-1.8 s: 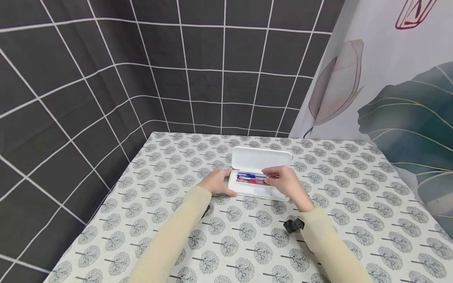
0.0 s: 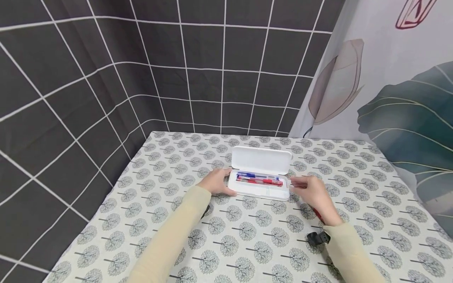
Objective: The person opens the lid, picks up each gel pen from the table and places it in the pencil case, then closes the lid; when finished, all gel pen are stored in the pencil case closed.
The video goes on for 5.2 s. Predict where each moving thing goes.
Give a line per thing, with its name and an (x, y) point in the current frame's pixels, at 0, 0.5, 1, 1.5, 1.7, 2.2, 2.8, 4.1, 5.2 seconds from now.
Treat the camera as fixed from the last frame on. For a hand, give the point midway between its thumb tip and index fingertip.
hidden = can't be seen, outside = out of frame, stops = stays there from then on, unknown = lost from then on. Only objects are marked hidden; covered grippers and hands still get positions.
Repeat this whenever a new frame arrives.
black gel pen: (309, 200) (309, 200) (309, 200) (309, 199) (310, 199) (311, 199) (309, 193) (292, 180) (274, 176)
right hand: (295, 185) (303, 188) (310, 194) (310, 198) (311, 198) (312, 197) (308, 191) (291, 179) (275, 176)

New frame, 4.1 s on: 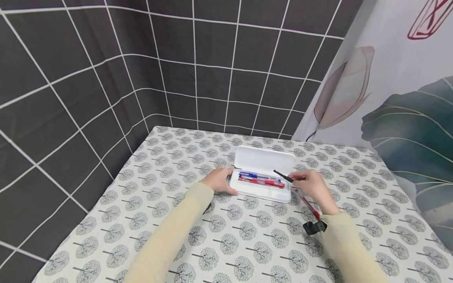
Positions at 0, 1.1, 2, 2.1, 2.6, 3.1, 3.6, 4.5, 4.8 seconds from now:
black gel pen: (295, 182) (277, 178) (264, 177) stops
right hand: (295, 181) (278, 177) (268, 178) (267, 177) (266, 174) (270, 174) (275, 175) (283, 178) (287, 180)

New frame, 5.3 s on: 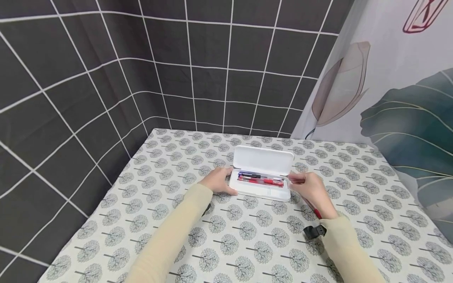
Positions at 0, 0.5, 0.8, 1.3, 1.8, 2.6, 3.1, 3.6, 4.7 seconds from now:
red gel pen: (313, 208) (313, 208) (313, 208) (313, 208) (313, 208) (313, 207) (312, 201) (306, 195) (281, 180)
right hand: (292, 183) (299, 186) (303, 191) (307, 198) (310, 202) (311, 203) (309, 196) (302, 188) (278, 178)

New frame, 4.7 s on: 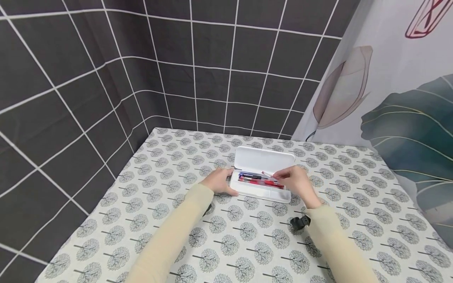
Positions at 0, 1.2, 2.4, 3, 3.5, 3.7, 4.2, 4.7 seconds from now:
red gel pen: (282, 182) (262, 178) stops
right hand: (280, 180) (263, 179) (270, 161) (273, 147) (270, 145) (269, 145) (268, 153) (267, 165)

